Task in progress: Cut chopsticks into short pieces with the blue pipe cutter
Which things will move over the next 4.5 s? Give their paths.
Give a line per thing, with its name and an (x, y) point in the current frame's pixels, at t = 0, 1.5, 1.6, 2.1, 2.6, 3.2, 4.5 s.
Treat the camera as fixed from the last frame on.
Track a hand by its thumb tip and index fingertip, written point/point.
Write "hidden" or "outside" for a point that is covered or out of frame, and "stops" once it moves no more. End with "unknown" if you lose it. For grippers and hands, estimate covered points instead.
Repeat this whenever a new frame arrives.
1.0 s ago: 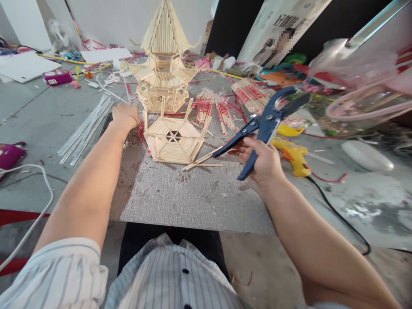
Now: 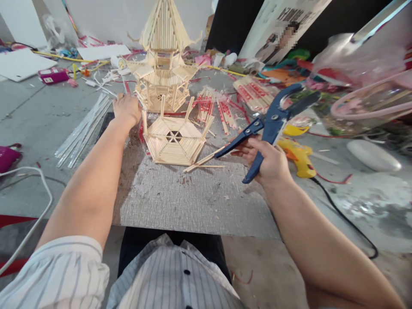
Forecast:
blue pipe cutter: (273, 124) (323, 130) (332, 130) (311, 132) (301, 133) (262, 133) (229, 155)
hexagonal chopstick platform with posts: (173, 138) (173, 138) (173, 138) (173, 138) (162, 134) (160, 135) (154, 136)
left hand: (141, 109)/(138, 108) (153, 72)/(160, 60) (181, 100)/(189, 91) (213, 168)/(219, 168) (189, 164)/(196, 161) (185, 158)/(192, 156) (165, 161)/(169, 160)
right hand: (248, 140)/(244, 141) (251, 141)/(246, 139) (251, 141)/(246, 139) (239, 145)/(243, 138) (237, 147)/(241, 141) (229, 148)/(243, 127) (216, 159)/(232, 147)

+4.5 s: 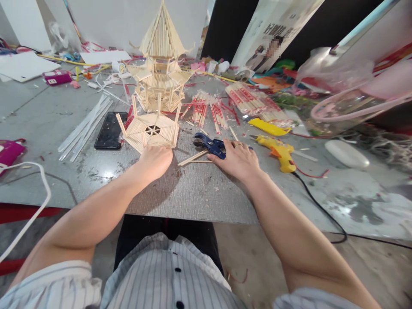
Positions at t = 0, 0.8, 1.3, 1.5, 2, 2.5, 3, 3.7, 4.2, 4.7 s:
blue pipe cutter: (214, 146) (188, 137) stops
left hand: (161, 155)/(165, 155) (161, 154)/(163, 152) (160, 155)/(163, 159) (159, 155)/(161, 158) (161, 156)/(163, 159) (166, 158)/(166, 162) (166, 159)/(168, 162) (166, 158)/(168, 160) (168, 158)/(170, 159) (176, 156)/(174, 155)

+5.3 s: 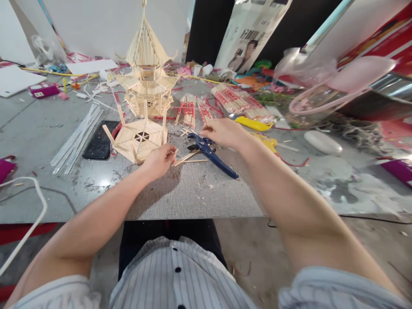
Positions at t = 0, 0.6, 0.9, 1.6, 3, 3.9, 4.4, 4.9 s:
blue pipe cutter: (206, 149) (207, 135) (221, 112) (221, 127) (218, 134) (224, 130) (215, 134) (216, 133)
short chopstick piece: (176, 152) (176, 152) (175, 149) (192, 156) (194, 166) (192, 154) (189, 158) (187, 158)
left hand: (172, 156)/(175, 153) (176, 155)/(175, 157) (178, 151)/(176, 152) (189, 161)/(188, 163) (195, 171)/(193, 172) (189, 165)/(190, 167) (185, 162)/(187, 165) (184, 161)/(185, 163)
right hand: (200, 135)/(202, 135) (212, 143)/(212, 143) (212, 134)/(221, 126) (212, 152)/(201, 141) (209, 158)/(196, 148) (216, 148)/(204, 145) (210, 152)/(199, 153) (211, 154)/(198, 152)

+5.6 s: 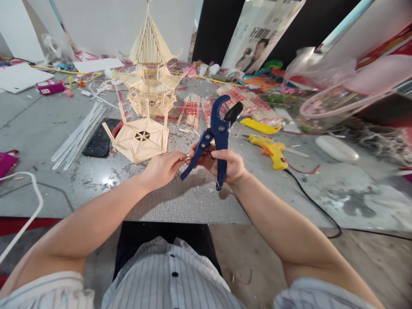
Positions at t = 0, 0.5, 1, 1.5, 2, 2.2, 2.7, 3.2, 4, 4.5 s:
blue pipe cutter: (220, 132) (232, 129) (203, 139) (195, 148) (193, 151) stops
short chopstick piece: (187, 159) (181, 154) (177, 144) (177, 145) (181, 148) stops
left hand: (184, 161)/(185, 162) (181, 157)/(184, 157) (178, 146)/(178, 153) (178, 145)/(174, 160) (180, 148)/(175, 162) (182, 149)/(175, 163) (181, 149)/(175, 163) (181, 150)/(175, 161) (180, 154)/(176, 163) (179, 153)/(175, 166)
right hand: (211, 155)/(194, 148) (212, 149)/(206, 145) (203, 153)/(202, 139) (198, 160)/(193, 142) (198, 162)/(192, 145) (197, 163)/(192, 147) stops

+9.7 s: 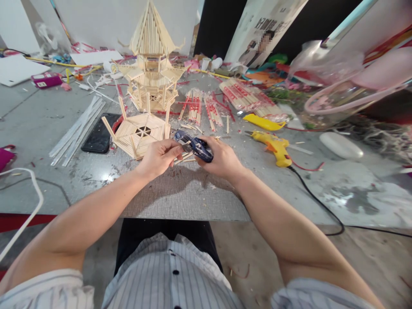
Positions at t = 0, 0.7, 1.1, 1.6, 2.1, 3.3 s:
right hand: (199, 159)/(195, 141) (201, 159)/(195, 140) (201, 159)/(195, 140) (201, 159)/(197, 143) (201, 161)/(199, 150) (201, 160)/(201, 152)

